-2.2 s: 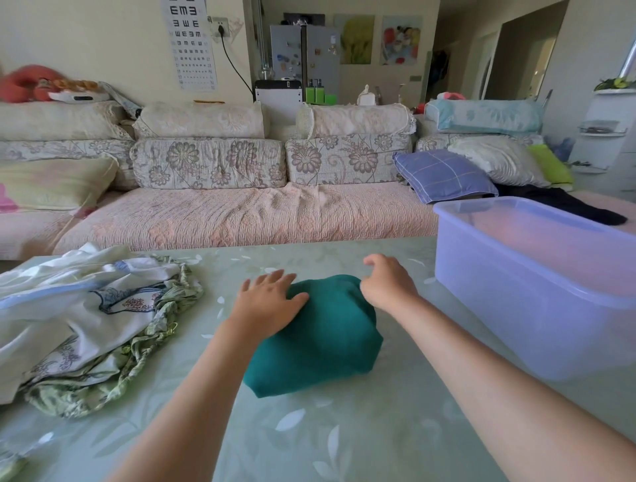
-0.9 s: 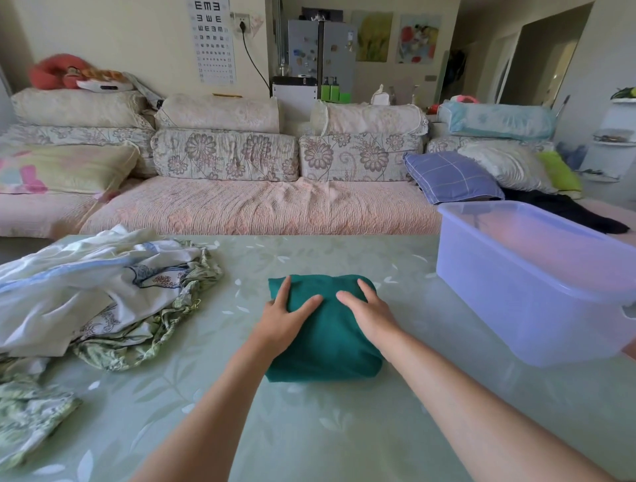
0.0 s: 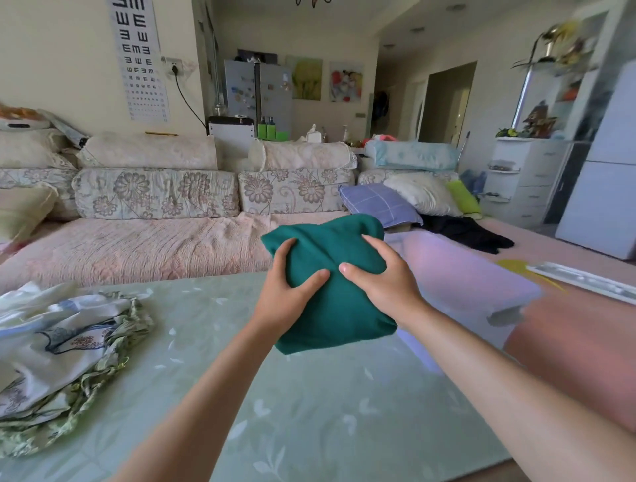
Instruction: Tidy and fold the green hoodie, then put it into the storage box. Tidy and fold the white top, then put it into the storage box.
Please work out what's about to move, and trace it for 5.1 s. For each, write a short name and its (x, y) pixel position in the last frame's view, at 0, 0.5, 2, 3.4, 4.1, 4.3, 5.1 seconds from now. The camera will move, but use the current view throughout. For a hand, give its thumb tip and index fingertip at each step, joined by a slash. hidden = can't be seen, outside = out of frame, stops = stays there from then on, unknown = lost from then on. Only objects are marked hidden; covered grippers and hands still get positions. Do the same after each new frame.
green hoodie: (331, 283) (437, 216) (435, 286) (425, 273) stops
blue and white garment: (22, 343) (22, 343) (22, 343) (22, 343) (22, 343) (22, 343) outside
left hand: (328, 271)/(298, 239) (445, 218)/(412, 192) (386, 261)/(382, 237) (265, 272)/(263, 262) outside outside outside
right hand: (342, 265)/(360, 236) (450, 209)/(461, 186) (449, 323)/(407, 274) (283, 272)/(278, 265) (3, 377)/outside outside (18, 366)/(32, 369)

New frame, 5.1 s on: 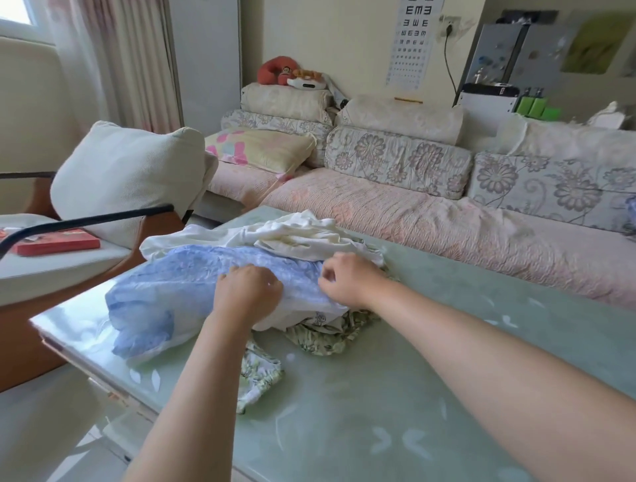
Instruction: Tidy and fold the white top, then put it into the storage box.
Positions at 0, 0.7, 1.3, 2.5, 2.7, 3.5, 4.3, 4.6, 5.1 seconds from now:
white hooded top: (278, 237) (286, 240) (369, 306) (426, 382) (440, 376) (431, 371) (453, 451) (452, 454) (437, 434)
blue and white garment: (204, 293) (286, 290) stops
left hand: (272, 280)/(271, 296) (285, 277)/(276, 234) (419, 357)/(438, 328) (450, 342)/(457, 340) (484, 316)/(482, 310) (413, 312)/(405, 308) (486, 389)/(489, 402) (541, 386)/(527, 386) (432, 318)/(430, 309)
right hand: (322, 279)/(327, 286) (328, 229)/(317, 222) (510, 376)/(489, 369) (579, 368)/(549, 351) outside (547, 375)/(557, 383) (594, 480)/outside (581, 408)/(553, 401) (559, 396)/(556, 400)

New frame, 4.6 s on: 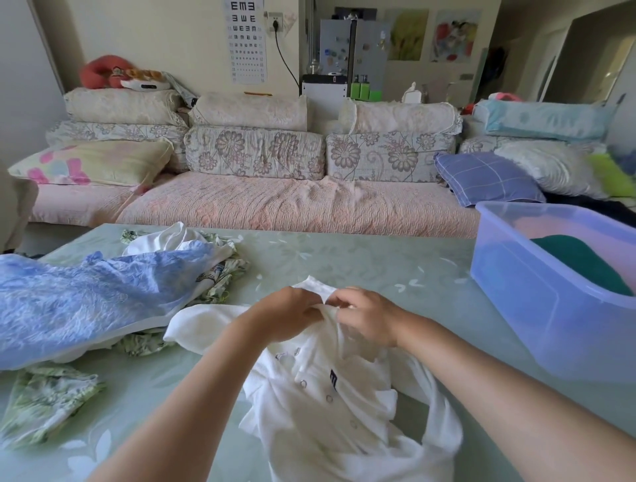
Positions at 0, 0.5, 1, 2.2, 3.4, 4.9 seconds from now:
white hooded top: (328, 393) (318, 380) (321, 376) (352, 375) (320, 362) (318, 362)
left hand: (320, 309)/(315, 313) (243, 284)/(248, 277) (334, 336)/(332, 308) (311, 320)/(303, 333) (245, 315)/(272, 329) (206, 296)/(205, 289)
right hand: (330, 314)/(327, 317) (332, 312)/(340, 316) (376, 324)/(375, 331) (357, 314)/(336, 302) (338, 331)/(333, 315) (372, 340)/(368, 340)

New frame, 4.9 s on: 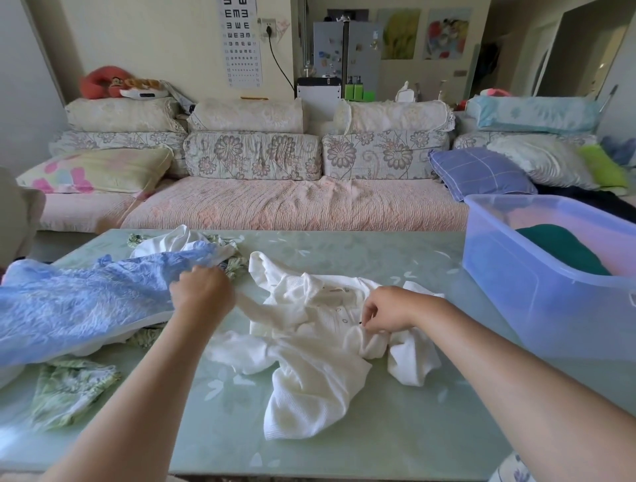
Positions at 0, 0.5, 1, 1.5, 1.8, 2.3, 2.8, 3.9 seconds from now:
white hooded top: (318, 348) (312, 347) (317, 347) (327, 298) (331, 301) (340, 279) (329, 285) (338, 297)
left hand: (213, 290)/(211, 284) (232, 309)/(240, 302) (284, 300)/(281, 287) (300, 256)/(286, 228) (340, 271)/(347, 269) (315, 265)/(321, 257) (332, 301)/(332, 298) (308, 297)/(327, 302)
right hand: (367, 326)/(363, 326) (363, 324)/(356, 307) (369, 297)/(347, 278) (370, 268)/(367, 235) (365, 279)/(358, 274) (412, 307)/(379, 276) (344, 305)/(349, 291) (384, 299)/(384, 298)

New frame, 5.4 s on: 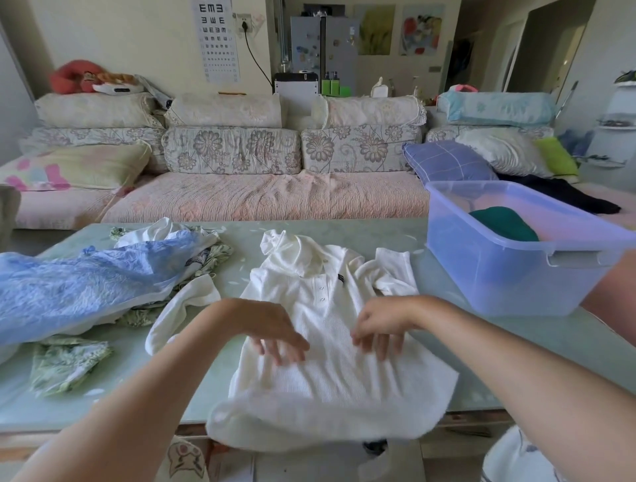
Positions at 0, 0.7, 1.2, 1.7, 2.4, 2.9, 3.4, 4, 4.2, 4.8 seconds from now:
white hooded top: (326, 343) (337, 342) (343, 331) (352, 327) (326, 324) (323, 321) (322, 312) (330, 319) (332, 321) (328, 324)
left hand: (307, 348)/(302, 360) (302, 278)/(312, 274) (347, 290)/(333, 274) (360, 277)/(352, 259) (289, 271)/(278, 253) (307, 244)/(300, 233) (271, 229)/(283, 223) (311, 258)/(310, 250) (312, 257)/(319, 253) (269, 290)/(283, 286)
right hand: (351, 335)/(355, 346) (378, 276)/(364, 254) (409, 275)/(404, 267) (393, 285)/(391, 272) (331, 273)/(339, 255) (321, 246)/(317, 241) (341, 217)/(342, 219) (343, 257)/(342, 256) (341, 253)/(350, 240) (353, 280)/(345, 279)

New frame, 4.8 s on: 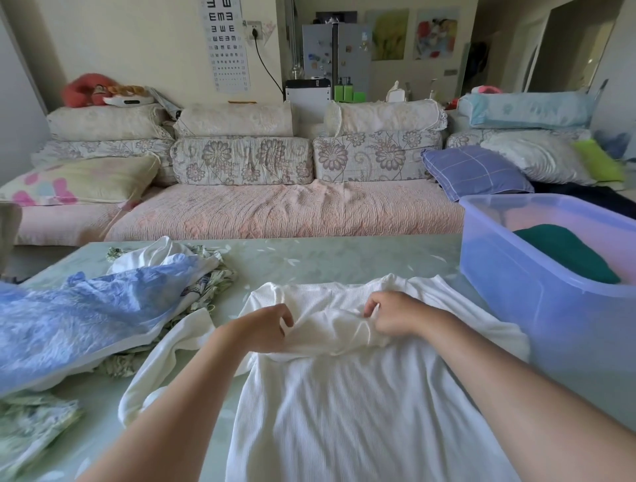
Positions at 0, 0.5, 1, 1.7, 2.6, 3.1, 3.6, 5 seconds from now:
white hooded top: (346, 378) (352, 390) (354, 394) (356, 395) (348, 371) (350, 376) (355, 382) (336, 386)
left hand: (274, 333)/(292, 326) (310, 317)/(330, 313) (315, 293)/(327, 284) (321, 360)/(309, 334) (278, 287)/(284, 269) (315, 314)/(321, 299) (323, 339)/(333, 343) (240, 328)/(252, 318)
right hand: (376, 321)/(366, 319) (361, 364)/(352, 315) (375, 297)/(374, 287) (373, 363)/(369, 373) (385, 275)/(384, 258) (380, 313)/(362, 301) (376, 330)/(369, 332) (316, 342)/(318, 320)

